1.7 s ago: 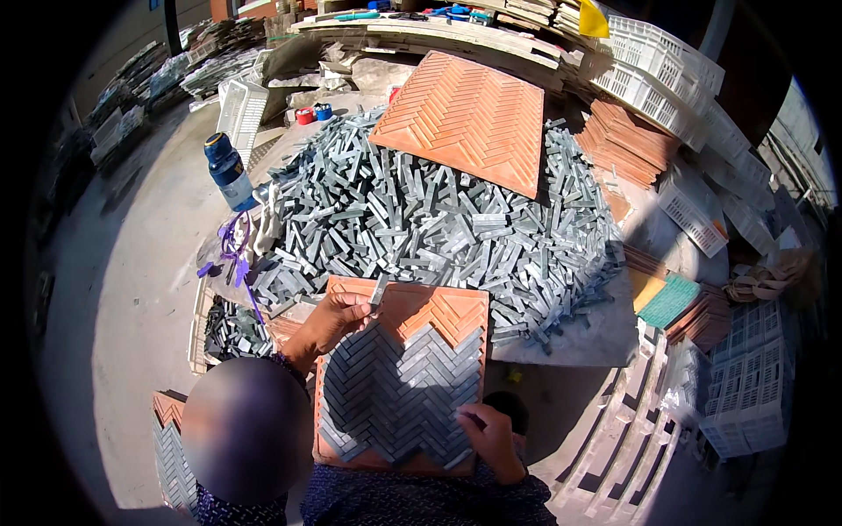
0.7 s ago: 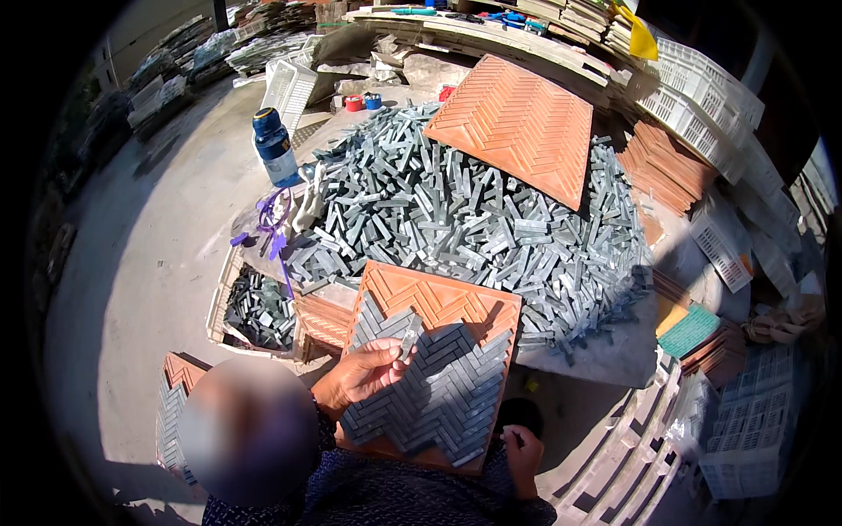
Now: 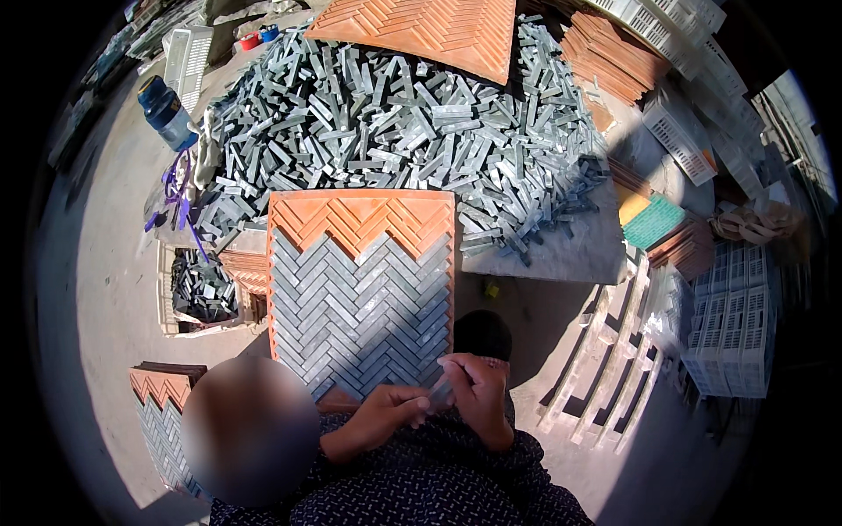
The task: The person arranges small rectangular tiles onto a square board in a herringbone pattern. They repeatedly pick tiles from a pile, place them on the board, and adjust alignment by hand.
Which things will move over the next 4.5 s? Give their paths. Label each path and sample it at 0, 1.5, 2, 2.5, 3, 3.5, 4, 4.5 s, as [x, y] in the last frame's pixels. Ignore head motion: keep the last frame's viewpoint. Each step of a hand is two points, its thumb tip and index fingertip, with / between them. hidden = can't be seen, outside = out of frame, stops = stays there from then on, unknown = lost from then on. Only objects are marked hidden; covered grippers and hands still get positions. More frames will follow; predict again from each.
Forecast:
small gray rectangular tile: [441, 391] [228, 312] [274, 330] hidden hidden hidden hidden hidden
left hand: [425, 397]/[438, 407] [227, 319]/[234, 304] [272, 334]/[274, 334] [193, 235]/[186, 230] [235, 252]/[227, 245] [194, 303]/[195, 306] [271, 179]/[265, 183] [280, 197]/[275, 191]
right hand: [445, 365]/[442, 357] [458, 349]/[455, 338] [428, 357]/[431, 346] [420, 366]/[422, 352] [428, 363]/[429, 351] stops

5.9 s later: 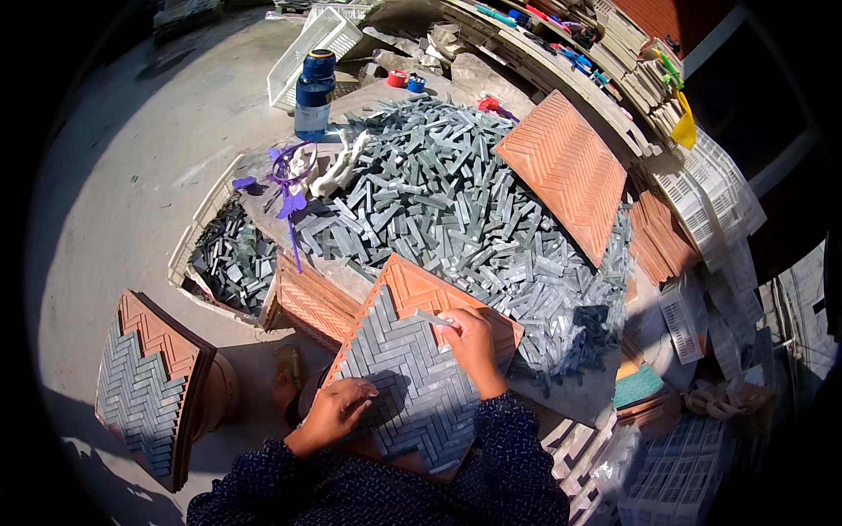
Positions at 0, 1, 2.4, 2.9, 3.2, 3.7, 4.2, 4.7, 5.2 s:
small gray rectangular tile: [434, 318] [419, 308] [464, 319] [500, 301] [491, 346] [472, 349] [509, 353] [472, 351] [474, 348]
left hand: [368, 402]/[373, 392] [359, 407]/[362, 400] [366, 417]/[368, 412] [362, 419]/[366, 414] [372, 424]/[376, 419] [375, 432]/[380, 428] stops
right hand: [442, 328]/[444, 316] [437, 307]/[434, 297] [453, 319]/[461, 312] [493, 304]/[498, 296] [500, 358]/[501, 350] [478, 360]/[485, 351] [501, 356]/[507, 348] [472, 354]/[476, 352] [472, 351]/[477, 348]

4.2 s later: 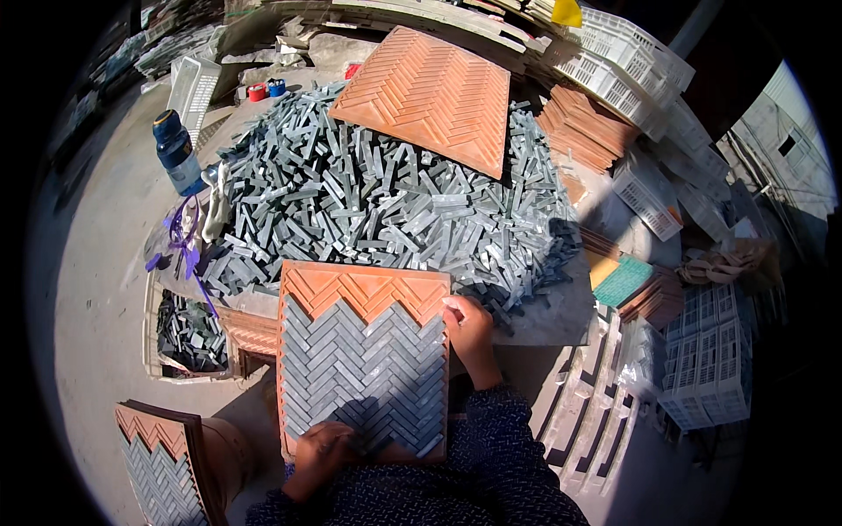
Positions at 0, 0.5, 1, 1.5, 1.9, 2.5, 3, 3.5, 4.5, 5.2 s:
small gray rectangular tile: [449, 306] [411, 320] [411, 316] [397, 308] [379, 322] hidden hidden hidden hidden hidden
left hand: [347, 438]/[349, 432] [350, 440]/[353, 432] [350, 440]/[352, 433] [343, 438]/[344, 431] [285, 428]/[283, 417] [372, 406]/[361, 361] unknown
right hand: [440, 313]/[442, 303] [410, 323]/[413, 320] [409, 320]/[413, 315] [396, 318]/[398, 302] [382, 372]/[391, 329] [455, 390]/[459, 374] [450, 391]/[453, 378] [453, 390]/[432, 388] [387, 447]/[385, 442] [395, 451]/[390, 444]

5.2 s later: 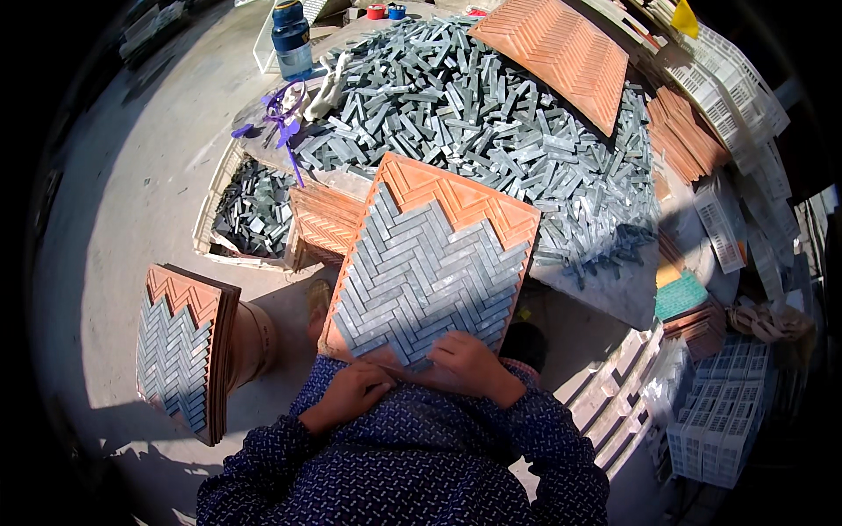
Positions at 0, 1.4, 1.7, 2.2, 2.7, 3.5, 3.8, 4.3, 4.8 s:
orange board filled with gray herringbone tiles: [429, 272] [411, 280] [379, 282] [357, 272] [209, 332] [197, 343] [201, 337] [181, 342] [181, 342]
left hand: [387, 389]/[391, 385] [390, 408]/[397, 393] [306, 355]/[355, 341] [267, 316]/[302, 298] [170, 414]/[182, 381] [163, 414]/[169, 395] [168, 403]/[186, 414] [210, 378]/[179, 370] [243, 358]/[201, 333]
right hand: [436, 369]/[435, 359] [491, 343]/[463, 334] [445, 354]/[410, 341] [480, 290]/[447, 274] [381, 319]/[354, 336] [395, 323]/[381, 340] [406, 322]/[389, 340] [412, 316]/[394, 335] [417, 317]/[399, 337]

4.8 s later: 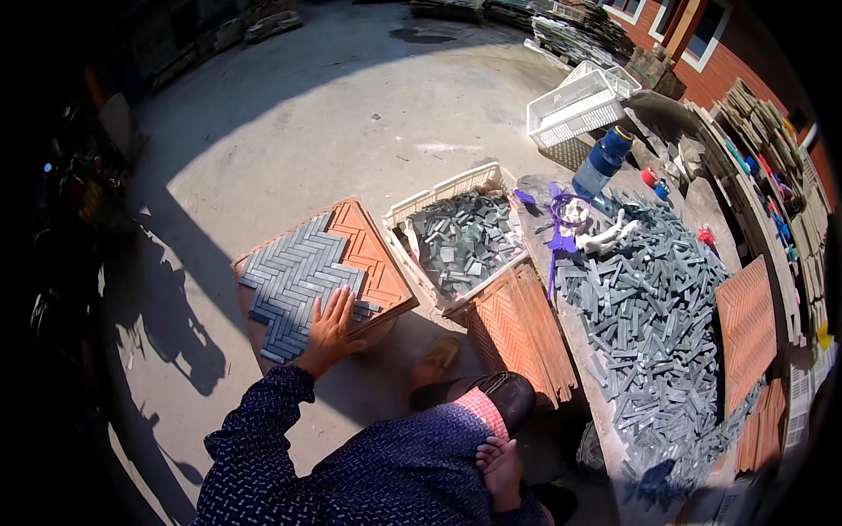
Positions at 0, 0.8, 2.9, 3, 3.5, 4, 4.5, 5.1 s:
empty orange herringbone board: [746, 331] [746, 331] [611, 448] [603, 453] [537, 473] [540, 463] [544, 466] [554, 469]
left hand: [363, 344]/[352, 296] [375, 338]/[375, 303] [508, 434]/[516, 424] [499, 436]/[508, 426] [467, 450]/[478, 442] [508, 395]/[504, 377] [517, 392]/[531, 385] [535, 395]/[541, 393]
right hand: [518, 439]/[490, 440] [519, 435]/[496, 439] outside outside outside [561, 525]/[568, 519] [569, 510]/[593, 505] [568, 498]/[586, 495]

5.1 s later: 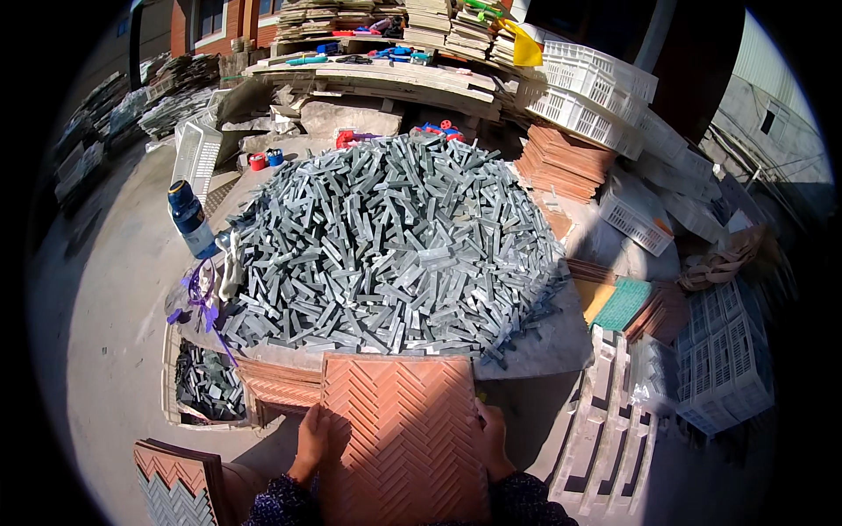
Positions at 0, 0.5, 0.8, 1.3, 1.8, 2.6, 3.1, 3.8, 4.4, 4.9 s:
bunch of loose gray tiles: hidden [416, 304] [425, 297] [424, 298] [402, 309] [422, 323] [417, 355] [407, 374] [393, 390] [398, 407]
left hand: [327, 417]/[329, 409] [358, 301]/[352, 275] [403, 288]/[389, 260] [411, 299]/[397, 269] [394, 310]/[386, 292] [411, 329]/[405, 299] [394, 359]/[395, 332] [400, 365]/[402, 356] [387, 391]/[387, 364] [391, 484]/[393, 457]
right hand: [469, 418]/[476, 400] [473, 284]/[487, 271] [443, 287]/[471, 275] [433, 281]/[452, 263] [387, 331]/[399, 299] [414, 300]/[423, 287] [428, 296]/[446, 273] [396, 357]/[412, 345] [397, 387]/[398, 360] [414, 490]/[400, 461]

